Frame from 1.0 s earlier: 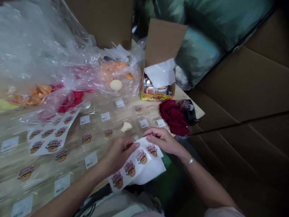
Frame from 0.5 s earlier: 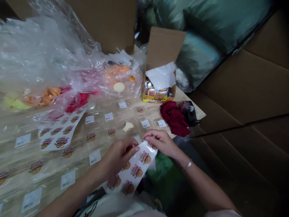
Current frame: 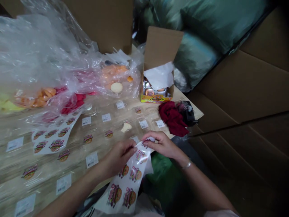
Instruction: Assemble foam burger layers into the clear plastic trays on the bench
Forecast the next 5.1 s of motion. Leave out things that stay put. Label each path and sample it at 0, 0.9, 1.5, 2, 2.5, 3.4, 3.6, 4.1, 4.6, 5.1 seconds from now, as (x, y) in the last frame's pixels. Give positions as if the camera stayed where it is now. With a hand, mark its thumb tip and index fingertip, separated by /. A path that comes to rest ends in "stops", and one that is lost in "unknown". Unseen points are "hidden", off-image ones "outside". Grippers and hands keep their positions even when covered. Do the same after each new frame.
white burger sticker sheet: (128, 180) (151, 156) (149, 157) (149, 157) (150, 160) (112, 173) (92, 177) (70, 183) outside outside
burger logo sticker: (148, 143) (154, 109) (153, 108) (152, 109) hidden hidden (152, 112) (152, 112) (152, 112) hidden
burger logo sticker: hidden hidden hidden hidden hidden hidden hidden (51, 164) (17, 160) outside
left hand: (138, 149)/(133, 157) (150, 137)/(152, 138) (150, 136)/(151, 139) (150, 137)/(151, 139) (151, 139)/(151, 140) (102, 168)/(95, 173) (89, 168)/(78, 176) (64, 149)/(67, 158) (27, 187)/(43, 181) outside
right hand: (144, 144)/(142, 143) (154, 107)/(154, 105) (154, 107)/(153, 105) (154, 108)/(152, 107) (153, 112)/(152, 113) (123, 154)/(124, 153) (103, 168)/(105, 161) (76, 154)/(75, 156) (45, 148)/(50, 140) outside

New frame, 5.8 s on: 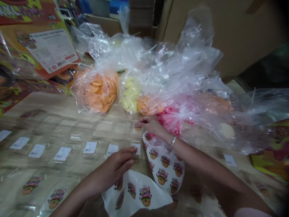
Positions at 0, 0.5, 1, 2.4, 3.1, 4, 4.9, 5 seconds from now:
white burger sticker sheet: (133, 193) (133, 192) (128, 197) (124, 190) (126, 188) (118, 177) (105, 213) (104, 213)
burger logo sticker: hidden hidden hidden hidden hidden (111, 162) (94, 175) (93, 175)
burger logo sticker: hidden hidden hidden hidden hidden (129, 174) (113, 183) (111, 183)
burger logo sticker: hidden hidden hidden hidden hidden (101, 152) (83, 171) (83, 170)
left hand: (135, 161)/(140, 161) (135, 162)/(141, 161) (125, 161)/(120, 159) (118, 162)/(119, 167) (120, 161)/(125, 157) (106, 160)/(111, 160) (94, 165)/(101, 174) (94, 164)/(99, 176)
right hand: (138, 124)/(137, 125) (137, 126)/(137, 126) (132, 166)/(139, 170) (121, 124)/(124, 126) (120, 127)/(121, 129) (115, 161)/(118, 157) (108, 166)/(102, 166) (109, 166)/(101, 165)

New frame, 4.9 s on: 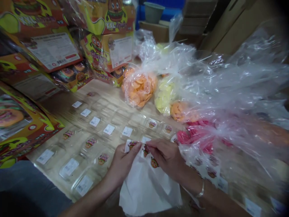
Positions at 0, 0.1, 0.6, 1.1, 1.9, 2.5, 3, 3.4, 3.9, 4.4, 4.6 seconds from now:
white burger sticker sheet: (148, 181) (148, 181) (147, 174) outside (128, 171) (129, 167) (129, 168) (129, 177) (129, 176) (133, 173) (133, 169)
burger logo sticker: (146, 150) (145, 150) (146, 147) (148, 186) (136, 117) stops
burger logo sticker: (154, 163) (153, 162) (154, 159) (162, 206) (140, 164) (139, 163) (139, 162) (137, 166) (137, 156) stops
burger logo sticker: (133, 145) (133, 144) (133, 142) (133, 175) hidden hidden hidden hidden (104, 149) hidden hidden
left hand: (143, 143)/(143, 153) (143, 142)/(142, 153) (144, 143)/(143, 148) (145, 173)/(144, 175) (132, 145)/(133, 148) (132, 144)/(133, 148) (132, 145)/(134, 147) (130, 143)/(132, 145) (117, 146)/(113, 153) (122, 151)/(119, 143) (121, 149)/(118, 141)
right hand: (151, 148)/(145, 147) (150, 149)/(145, 146) (150, 146)/(147, 146) (154, 185)/(149, 184) (136, 115)/(137, 115) (135, 115)/(136, 115) (136, 116)/(135, 113) (134, 130)/(136, 128) (140, 152)/(136, 153) (137, 152)/(140, 152) (137, 151)/(139, 151)

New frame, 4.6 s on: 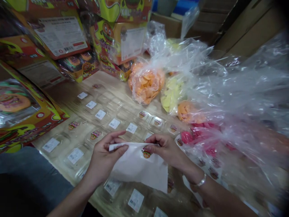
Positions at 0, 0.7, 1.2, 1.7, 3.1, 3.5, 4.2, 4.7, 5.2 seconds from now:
white burger sticker sheet: (140, 165) (136, 175) (128, 163) (127, 165) (125, 162) (125, 162) (128, 167) (128, 166) (124, 167)
burger logo sticker: (147, 152) (144, 148) (138, 141) (134, 115) (125, 110) stops
left hand: (130, 144)/(125, 135) (127, 136)/(123, 141) (123, 131)/(119, 136) (124, 134)/(124, 137) (123, 135)/(124, 139) (123, 135)/(126, 137) (123, 139)/(119, 126) (122, 137)/(122, 139) (122, 134)/(119, 144)
right hand: (145, 147)/(146, 147) (159, 134)/(153, 133) (140, 138)/(138, 140) (134, 113)/(136, 111) (125, 109)/(122, 104) (125, 116)/(127, 118) (124, 141)/(126, 142) (124, 140)/(126, 141) (125, 136)/(124, 138)

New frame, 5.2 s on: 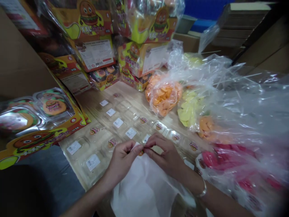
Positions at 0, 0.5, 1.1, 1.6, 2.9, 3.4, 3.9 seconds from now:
white burger sticker sheet: (145, 186) (124, 167) (126, 163) (126, 164) hidden hidden hidden
burger logo sticker: (141, 151) (141, 118) (130, 111) (130, 112) hidden hidden hidden
left hand: (143, 147)/(139, 156) (130, 131)/(131, 131) (130, 132)/(134, 129) (130, 132)/(132, 131) (186, 198)/(187, 211) unknown
right hand: (146, 150)/(145, 152) (140, 115)/(143, 116) (131, 111)/(133, 112) (131, 111)/(132, 113) unknown

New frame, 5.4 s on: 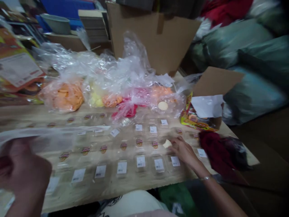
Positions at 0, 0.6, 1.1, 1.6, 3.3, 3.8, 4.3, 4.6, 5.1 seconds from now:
white burger sticker sheet: hidden (97, 177) (89, 179) (77, 201) hidden hidden (107, 168) (109, 172) (110, 167)
cream foam scrap: (167, 143) (165, 212) hidden hidden hidden hidden hidden hidden hidden
right hand: (171, 147)/(170, 144) (152, 194)/(163, 196) (93, 179)/(94, 169) (85, 170)/(89, 172) unknown

